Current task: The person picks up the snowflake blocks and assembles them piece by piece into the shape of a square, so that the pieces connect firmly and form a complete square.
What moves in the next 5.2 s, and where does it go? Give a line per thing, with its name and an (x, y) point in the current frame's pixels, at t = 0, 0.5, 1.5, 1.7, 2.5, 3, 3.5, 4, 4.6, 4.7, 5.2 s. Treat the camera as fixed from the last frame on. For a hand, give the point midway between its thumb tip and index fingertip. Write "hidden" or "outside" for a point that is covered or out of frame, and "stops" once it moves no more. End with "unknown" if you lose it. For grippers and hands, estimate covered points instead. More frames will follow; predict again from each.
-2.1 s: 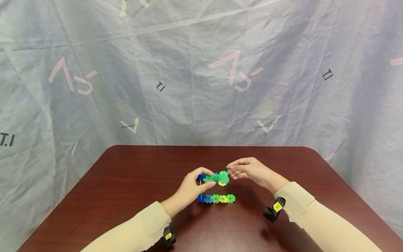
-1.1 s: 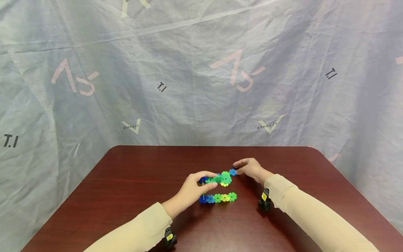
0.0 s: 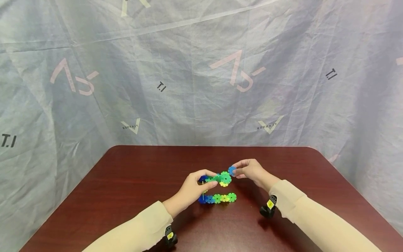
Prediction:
multicolored snowflake block frame: (213, 190) (213, 189) (213, 190) (214, 190) (215, 190) (216, 191) (217, 192) (221, 195) (218, 195) stops
blue snowflake block: (232, 171) (234, 173) (236, 180) (235, 179) (236, 180) (236, 178) (235, 177) (229, 176) (220, 177) (217, 178) (210, 176)
left hand: (225, 179) (225, 179) (225, 178) (226, 179) (227, 180) (228, 180) (233, 177) (236, 175) (227, 177) (226, 177) (219, 176)

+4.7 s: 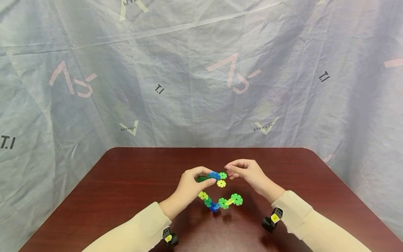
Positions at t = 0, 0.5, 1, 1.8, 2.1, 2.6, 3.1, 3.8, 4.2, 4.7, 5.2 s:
blue snowflake block: (213, 176) (208, 175) (204, 178) (199, 179) stops
yellow snowflake block: (222, 183) (222, 183) (222, 183) (219, 180) (212, 175) (206, 179) (206, 178) stops
left hand: (223, 176) (216, 176) (212, 176) (207, 178) stops
right hand: (234, 166) (232, 171) (227, 180) (226, 178) (219, 173) (214, 175) (214, 174) (212, 175) (214, 172) (226, 162) (222, 170)

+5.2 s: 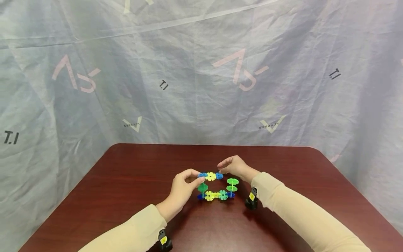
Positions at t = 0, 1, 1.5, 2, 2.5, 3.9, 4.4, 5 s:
right hand: (226, 168) (225, 174) (226, 173) (227, 173) (224, 175) (232, 161) (231, 166) (233, 167)

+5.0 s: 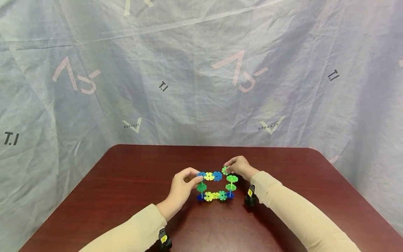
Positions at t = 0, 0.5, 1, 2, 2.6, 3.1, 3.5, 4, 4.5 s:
right hand: (232, 168) (234, 166) (231, 170) (229, 172) (228, 171) (228, 168) (228, 167) (236, 167) (240, 174)

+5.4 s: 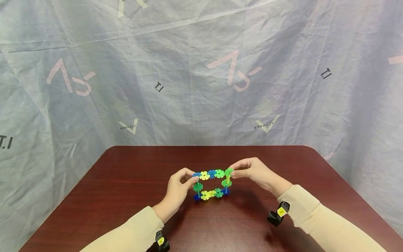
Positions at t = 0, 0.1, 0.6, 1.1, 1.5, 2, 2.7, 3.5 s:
blue snowflake block: (196, 176) (197, 176) (197, 175) (197, 176) (197, 176) (197, 175) (197, 174) (200, 165)
yellow snowflake block: (205, 175) (205, 175) (205, 175) (205, 176) (205, 176) (205, 175) (205, 174) (206, 165)
blue snowflake block: (212, 174) (212, 174) (212, 174) (213, 175) (212, 175) (212, 175) (213, 174) (213, 165)
green snowflake block: (220, 174) (220, 174) (220, 174) (221, 174) (220, 175) (220, 174) (221, 174) (220, 165)

